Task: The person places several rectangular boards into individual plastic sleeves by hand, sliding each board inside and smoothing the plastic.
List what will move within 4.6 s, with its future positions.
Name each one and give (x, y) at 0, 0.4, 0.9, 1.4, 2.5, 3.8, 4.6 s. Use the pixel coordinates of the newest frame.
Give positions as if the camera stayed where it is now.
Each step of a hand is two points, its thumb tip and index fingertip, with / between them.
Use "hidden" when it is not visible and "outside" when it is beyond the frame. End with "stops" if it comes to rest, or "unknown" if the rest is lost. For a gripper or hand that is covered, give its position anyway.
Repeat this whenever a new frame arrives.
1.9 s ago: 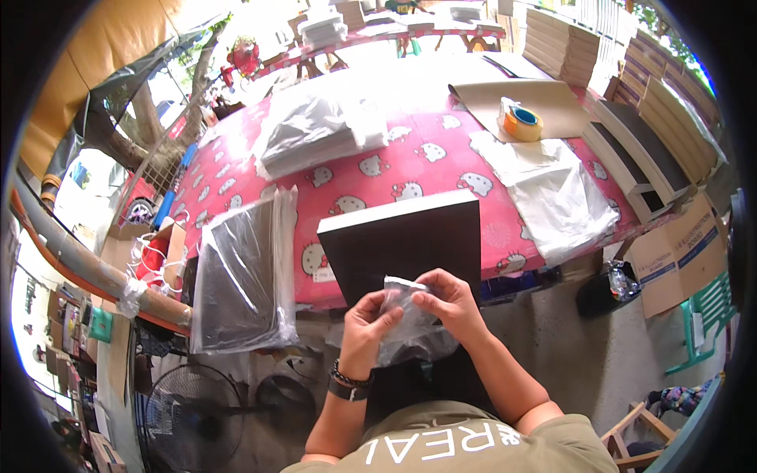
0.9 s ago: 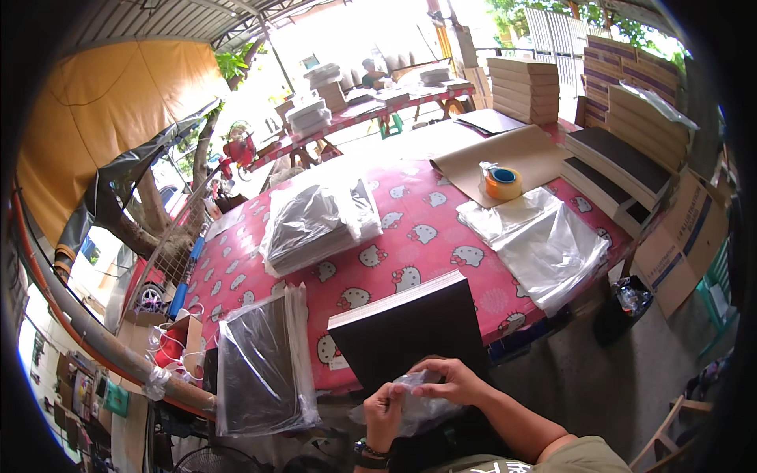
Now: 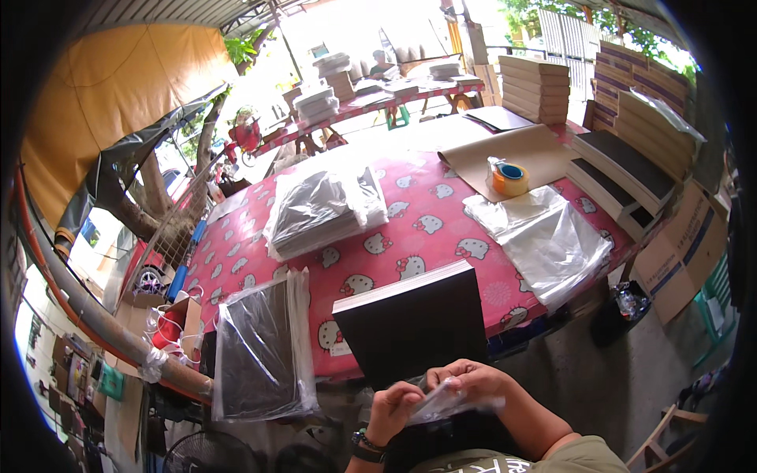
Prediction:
black and white board: (414, 325) (414, 325) (414, 325) (414, 325) (421, 345) stops
clear plastic sleeve: (447, 404) (474, 405) (464, 381) (459, 364) (408, 313) (422, 347) (433, 348)
left hand: (418, 393)/(421, 395) (443, 442)/(450, 433) (344, 423)/(362, 418) (374, 424)/(395, 420) (323, 321)/(317, 312) (372, 416)/(380, 417) (383, 422)/(370, 405)
right hand: (452, 380)/(448, 392) (472, 339)/(464, 353) (535, 300)/(519, 307) (546, 301)/(514, 298) (485, 294)/(477, 272) (500, 381)/(497, 381) (500, 395)/(500, 386)

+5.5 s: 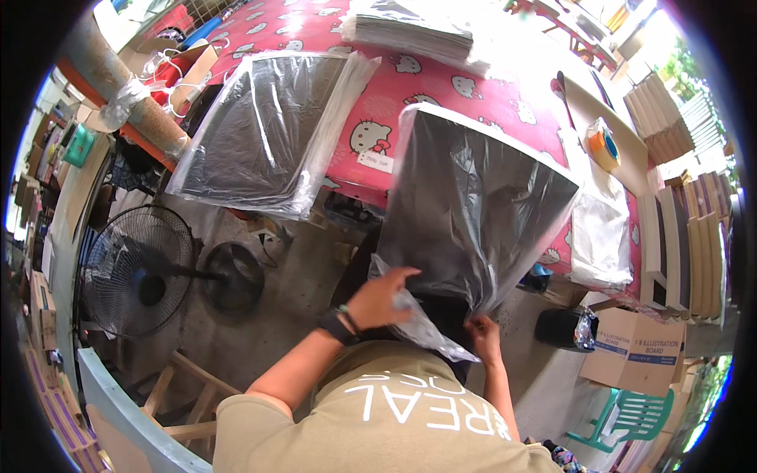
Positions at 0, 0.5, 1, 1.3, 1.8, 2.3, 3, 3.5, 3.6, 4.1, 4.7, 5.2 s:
black and white board: (467, 213) (397, 195) (265, 151) (259, 137) (274, 128) (263, 122) stops
clear plastic sleeve: (467, 215) (401, 197) (266, 150) (259, 137) (274, 128) (263, 122) stops
clear plastic sleeve: (423, 325) (409, 321) (312, 280) (197, 202) (197, 176) (243, 194) (406, 230) (487, 273) (486, 278) (572, 315) (556, 286) (590, 321)
left hand: (407, 311)/(414, 272) (411, 323)/(412, 271) (320, 267)/(290, 242) (216, 205)/(222, 196) (210, 187)/(197, 191) (270, 210)/(253, 195) (362, 239)/(361, 230) (394, 270)/(396, 254) (400, 277)/(398, 253) (451, 223)/(454, 221) (419, 239)/(421, 253) (442, 288)/(438, 285)
right hand: (469, 325)/(469, 322) (466, 338)/(462, 326) (287, 350)/(269, 343) (325, 330)/(311, 323) (356, 286)/(345, 267) (289, 250)/(288, 211) (483, 209)/(436, 204) (493, 211)/(487, 208) (490, 215)/(488, 212) (464, 234)/(466, 232) (509, 236)/(492, 245) (457, 272)/(457, 266)

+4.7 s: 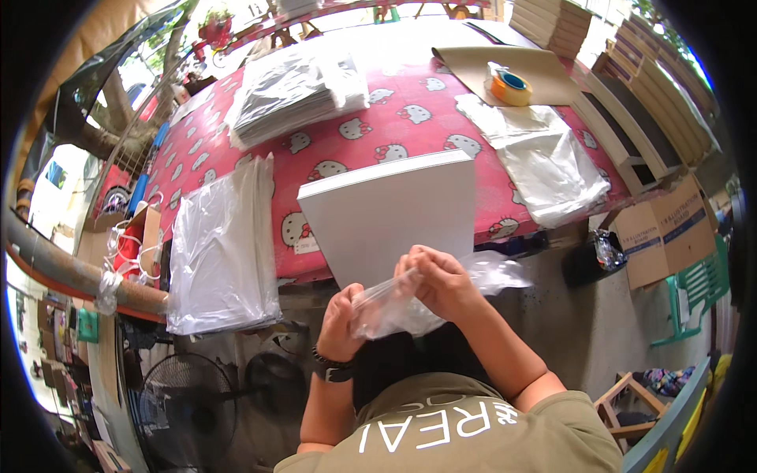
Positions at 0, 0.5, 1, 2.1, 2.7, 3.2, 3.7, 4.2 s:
black and white board: (396, 234) (396, 234) (396, 234) (396, 234) (406, 269) (395, 266) (394, 250) (394, 250)
clear plastic sleeve: (420, 302) (480, 306) (457, 294) (450, 308) (408, 229) (393, 249) (390, 255) (392, 247)
left hand: (347, 300)/(364, 307) (389, 327)/(388, 325) (301, 317)/(340, 306) (319, 307)/(316, 269) (295, 231)/(292, 221) (323, 289)/(328, 282) (349, 331)/(343, 329) (349, 330)/(345, 326)
right hand: (418, 255)/(410, 270) (389, 311)/(391, 303) (508, 283)/(485, 269) (533, 270)/(509, 247) (495, 197)/(494, 197) (491, 250)/(486, 245) (475, 308)/(472, 304) (469, 320)/(478, 300)

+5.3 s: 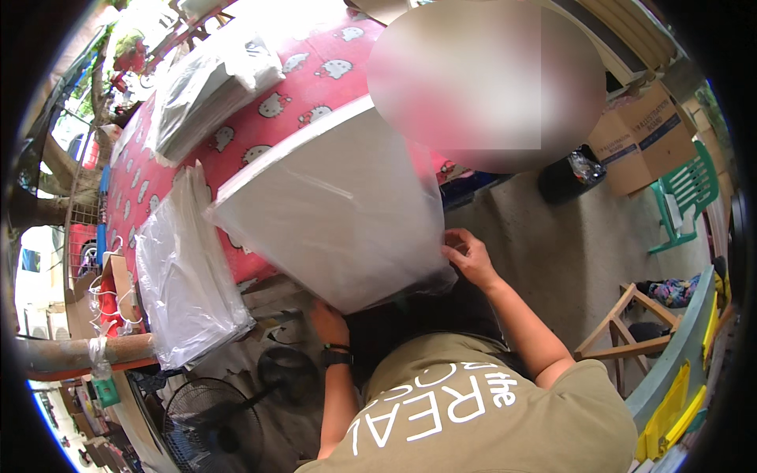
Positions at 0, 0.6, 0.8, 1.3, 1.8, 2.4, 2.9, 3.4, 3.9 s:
black and white board: (343, 215) (354, 232) (364, 254) (277, 105) (150, 206) (181, 284) (180, 272) stops
clear plastic sleeve: (343, 215) (355, 232) (365, 253) (283, 103) (153, 202) (182, 283) (180, 272) stops
clear plastic sleeve: hidden hidden hidden hidden hidden hidden hidden (500, 76) (479, 86)
left hand: (332, 305)/(327, 304) (338, 313)/(334, 310) (340, 314)/(334, 306) (327, 328)/(296, 273) (199, 307)/(183, 311) (207, 334)/(204, 328) (219, 347)/(207, 330) (214, 351)/(191, 335) (253, 322)/(222, 309)
right hand: (445, 252)/(449, 242) (449, 258)/(444, 247) (438, 261)/(432, 254) (412, 182)/(402, 176) (332, 293)/(325, 289) (380, 303)/(376, 297) (383, 302)/(380, 296) (503, 114)/(525, 102) (469, 164)/(461, 165)

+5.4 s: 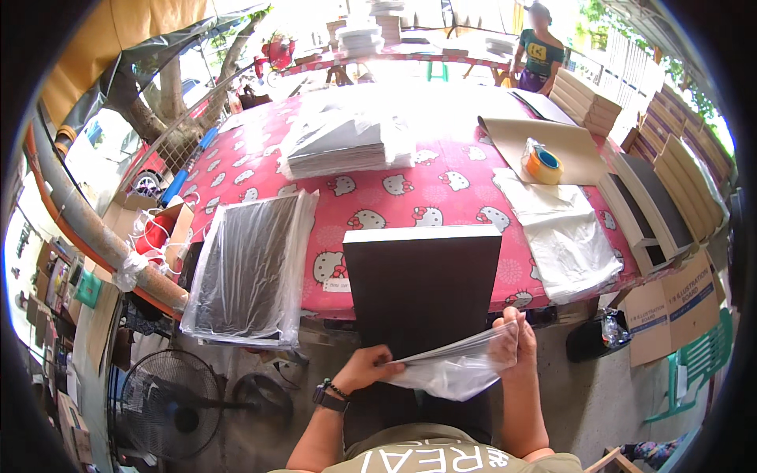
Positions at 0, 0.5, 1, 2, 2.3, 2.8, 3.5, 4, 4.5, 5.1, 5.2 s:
black and white board: (422, 302) (422, 302) (422, 302) (422, 302) (422, 302) (422, 302) (420, 316) (420, 319) (412, 311) (410, 302) (410, 302)
clear plastic sleeve: (455, 364) (484, 380) (464, 352) (397, 359) (441, 359) (440, 333) (422, 270) (431, 312) (413, 310) (412, 303) (412, 302)
left hand: (398, 371)/(391, 364) (421, 389)/(424, 385) (376, 369)/(405, 359) (306, 351)/(335, 310) (335, 382)/(371, 361) (329, 329)/(336, 297) (331, 265)/(339, 235) (316, 291)/(324, 285) (349, 362)/(354, 365) (357, 374)/(351, 377) (358, 375)/(351, 378)
right hand: (520, 315)/(508, 330) (429, 377)/(431, 373) (511, 344)/(491, 324) (475, 384)/(448, 373) (540, 342)/(518, 339) (519, 319)/(512, 307) (495, 264)/(506, 233) (521, 280)/(524, 285) (485, 353)/(482, 352) (476, 377)/(477, 371) (475, 376)/(477, 370)

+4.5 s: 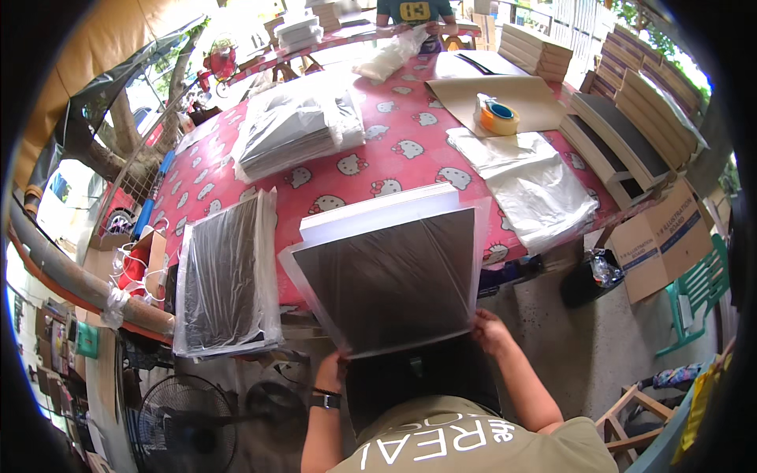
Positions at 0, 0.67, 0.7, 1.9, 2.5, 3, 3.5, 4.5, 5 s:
black and white board: (393, 286) (389, 277) (389, 277) (382, 315) (342, 194) (189, 242) (223, 283) (230, 274) (230, 274)
clear plastic sleeve: (390, 284) (391, 277) (390, 277) (380, 317) (330, 201) (184, 246) (222, 283) (230, 274) (230, 274)
left hand: (341, 349)/(346, 350) (353, 359)/(348, 363) (353, 359)/(348, 364) (358, 366)/(353, 365) (333, 330)/(334, 310) (188, 336)/(181, 330) (233, 338)/(235, 330) (269, 342)/(269, 331) (290, 337)/(291, 330)
right hand: (473, 314)/(470, 313) (470, 339)/(470, 333) (469, 338)/(469, 332) (461, 331)/(458, 325) (425, 301)/(424, 287) (390, 359)/(389, 354) (414, 349)/(413, 345) (533, 208)/(548, 201) (518, 245)/(513, 243)

